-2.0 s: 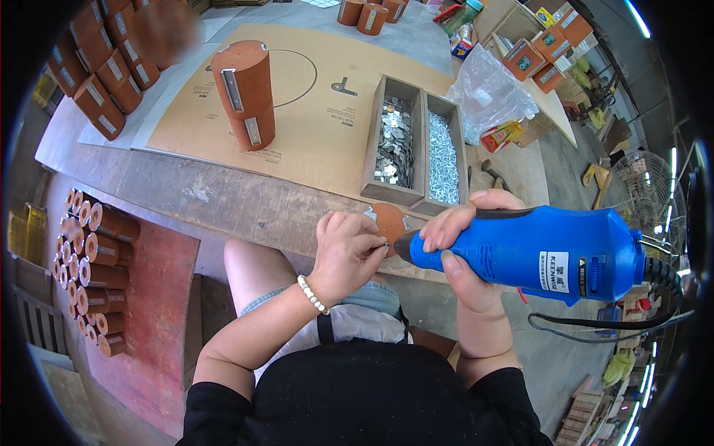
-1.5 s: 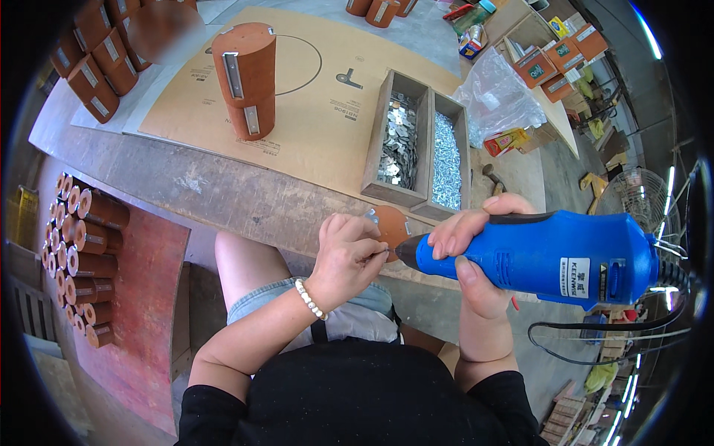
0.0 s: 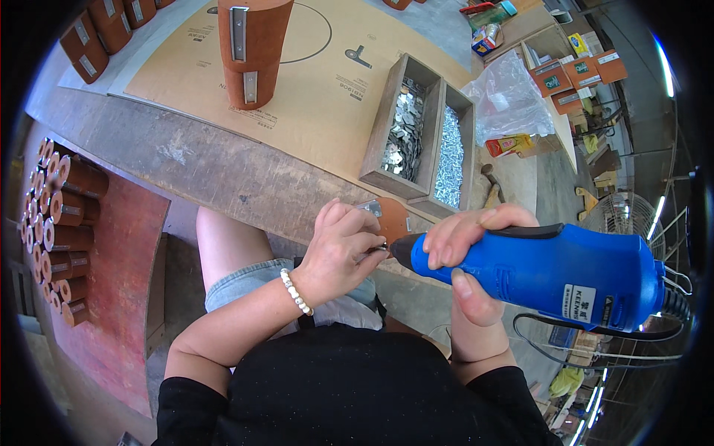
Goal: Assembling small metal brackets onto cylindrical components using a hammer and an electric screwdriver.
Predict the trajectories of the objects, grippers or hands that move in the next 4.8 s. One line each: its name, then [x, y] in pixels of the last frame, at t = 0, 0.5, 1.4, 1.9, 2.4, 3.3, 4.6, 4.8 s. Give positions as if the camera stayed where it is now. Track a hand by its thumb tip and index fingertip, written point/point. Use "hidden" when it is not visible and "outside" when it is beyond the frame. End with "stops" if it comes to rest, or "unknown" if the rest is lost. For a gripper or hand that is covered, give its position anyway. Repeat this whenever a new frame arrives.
blue electric screwdriver: [541, 272] [570, 297] [566, 324] [560, 320] [565, 318] [565, 318] [567, 334] [568, 321]
brown cylinder with metal brackets: [386, 221] [389, 230] [432, 229] stops
small silver screw: hidden hidden hidden hidden [441, 203] [421, 251] [420, 270] [429, 264]
left hand: [375, 255]/[379, 244] [383, 261]/[388, 225] [450, 174]/[456, 164] [434, 180]/[435, 176] [451, 196]/[450, 190] [415, 255]/[423, 247] [412, 272]/[418, 265] [421, 264]/[429, 254]
right hand: [453, 276]/[488, 218] [546, 299]/[586, 244] [557, 332]/[587, 297] [561, 329]/[584, 294] [565, 327]/[589, 288] [561, 329]/[592, 279] [540, 354]/[581, 307] [552, 337]/[582, 292]

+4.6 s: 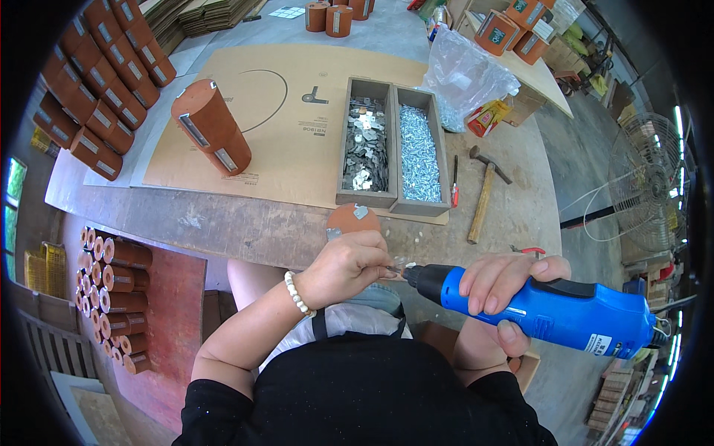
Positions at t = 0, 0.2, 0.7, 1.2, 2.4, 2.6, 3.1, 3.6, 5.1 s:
blue electric screwdriver: [535, 307] [542, 289] [554, 270] [555, 273] [553, 291] [553, 294] [551, 291] [529, 280] [459, 236]
brown cylinder with metal brackets: [354, 223] [354, 223] [354, 223] [354, 223] [354, 223] [354, 223] [350, 224] [339, 222] [330, 218]
small silver screw: [393, 270] [401, 262] [416, 238] [417, 239] [411, 254] [409, 256] [405, 255] [372, 255] [317, 232]
left hand: [386, 273]/[388, 265] [393, 263]/[397, 252] [367, 165]/[370, 155] [370, 165]/[367, 156] [366, 240]/[363, 237] [366, 238]/[363, 228] [349, 256]/[354, 232] [340, 255]/[342, 236] [347, 255]/[345, 235]
right hand: [501, 337]/[548, 266] [521, 314]/[558, 246] [550, 288]/[583, 226] [552, 288]/[583, 226] unknown

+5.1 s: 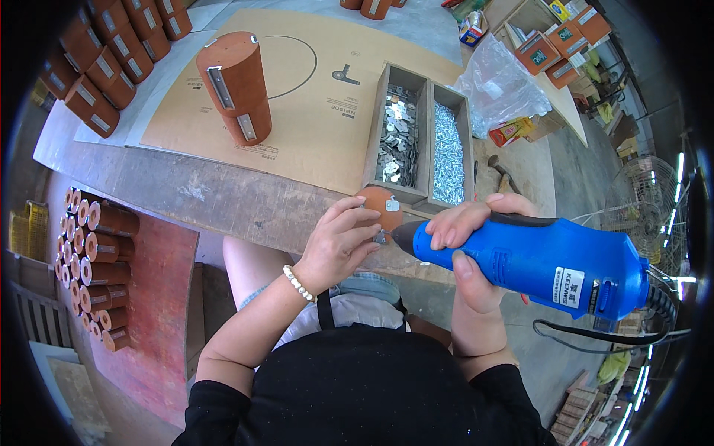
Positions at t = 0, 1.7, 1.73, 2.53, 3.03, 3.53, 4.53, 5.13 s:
blue electric screwdriver: [533, 259] [438, 208] [435, 206] [480, 240] [435, 241] [452, 231] [534, 282] [548, 254]
small silver screw: [386, 233] [358, 221] [357, 222] hidden hidden hidden hidden hidden
left hand: [373, 248]/[375, 229] [373, 254]/[379, 233] [373, 254]/[377, 233] [378, 252]/[380, 222] [379, 250]/[378, 230] [382, 257]/[379, 225] [388, 279]/[388, 238] [371, 283]/[372, 278]
right hand: [452, 253]/[497, 192] [424, 243]/[443, 196] [421, 245]/[441, 196] [426, 223]/[458, 157] [428, 233]/[480, 175] [447, 253]/[499, 176] [539, 290]/[577, 213] [543, 234]/[538, 227]

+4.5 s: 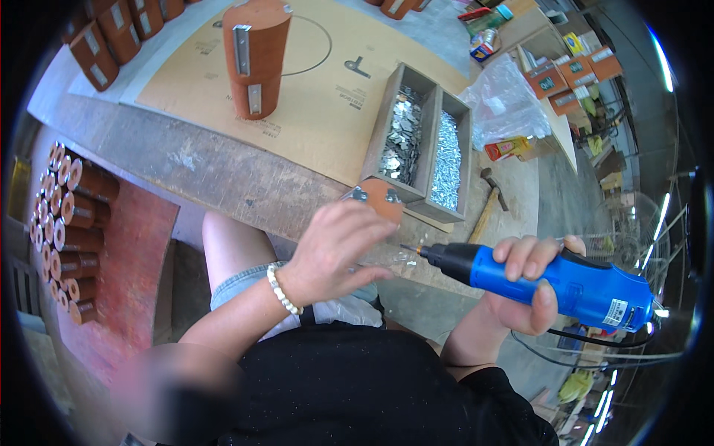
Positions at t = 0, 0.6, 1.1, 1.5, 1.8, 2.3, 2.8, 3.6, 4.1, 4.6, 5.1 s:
blue electric screwdriver: [547, 281] [534, 267] [502, 233] stops
wooden-handled hammer: [489, 205] [489, 205] [489, 205] [486, 214] [494, 218] [505, 273] [470, 275] [462, 263] [483, 274] [488, 276] [503, 275]
left hand: [382, 274]/[390, 232] [363, 277]/[367, 272] [363, 241]/[364, 215] [356, 238]/[367, 217] [361, 241]/[356, 205] [374, 236]/[377, 223] [367, 244]/[379, 232] [369, 236]/[351, 180] [369, 236]/[354, 183] unknown
right hand: [540, 293]/[577, 228] [527, 248]/[522, 241] [488, 223]/[494, 223] [468, 219]/[479, 223] [480, 227]/[487, 223] [472, 294]/[479, 284] [446, 300]/[452, 293] [450, 289]/[468, 258] [454, 299]/[476, 267] stops

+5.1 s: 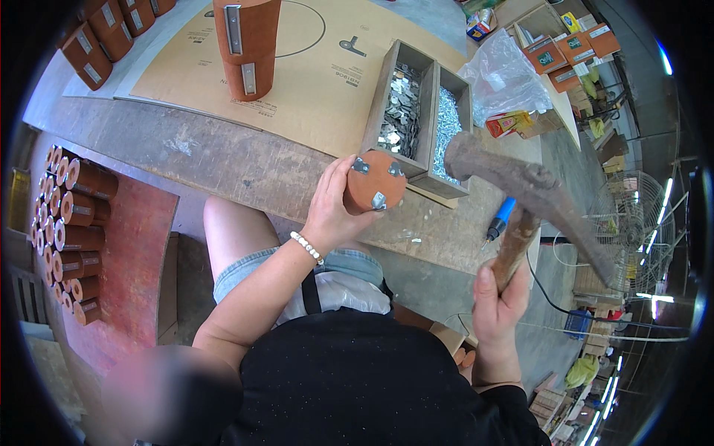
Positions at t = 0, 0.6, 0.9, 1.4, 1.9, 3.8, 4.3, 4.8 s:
brown cylinder with metal brackets: [375, 182] [374, 182] [373, 181] [375, 181] [374, 180] [373, 180] [374, 181] [354, 192]
wooden-handled hammer: [517, 239] [450, 237] [480, 226] [492, 245] [486, 251] [485, 242] [484, 241] [493, 200]
left hand: [372, 211]/[356, 157] [373, 210]/[356, 155] [371, 213]/[354, 155] [364, 225]/[374, 203] [367, 216]/[384, 191] [358, 203]/[354, 159] [366, 210]/[353, 163] [343, 232]/[330, 193]
right hand: [469, 271]/[489, 240] [442, 267]/[455, 239] [455, 261]/[467, 234] [477, 260]/[477, 243] [470, 265]/[470, 248] [467, 262]/[467, 246] [465, 262]/[465, 246] [489, 193]/[487, 196]

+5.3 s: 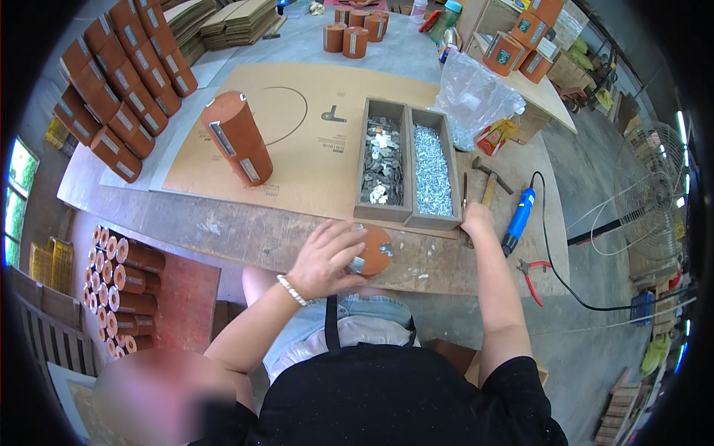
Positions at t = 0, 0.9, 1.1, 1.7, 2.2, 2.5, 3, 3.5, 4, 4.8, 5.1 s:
brown cylinder with metal brackets: [367, 249] [379, 253] [381, 252] [381, 251] [382, 253] [382, 252] [375, 254] stops
red-handled manual screwdriver: [464, 198] [438, 261] [397, 271] [379, 263] [347, 252] [319, 232] [270, 210] [300, 215] [304, 208] [503, 219] [490, 202]
left hand: [359, 280]/[364, 247] [372, 280]/[369, 258] [377, 281]/[377, 258] [377, 282]/[378, 260] [377, 282]/[377, 263] [378, 285]/[376, 264] [381, 288]/[376, 266] [380, 288]/[376, 268] [377, 285]/[376, 266] [375, 287]/[368, 253] [375, 285]/[359, 242]
right hand: [467, 211]/[474, 204] [491, 253]/[489, 239] [452, 247]/[445, 260] [420, 248]/[413, 269] [409, 236]/[406, 222] [404, 243]/[399, 233] [409, 239]/[403, 248] [404, 255]/[410, 262] [422, 229]/[423, 247] [500, 216]/[514, 214] [487, 198]/[500, 201]

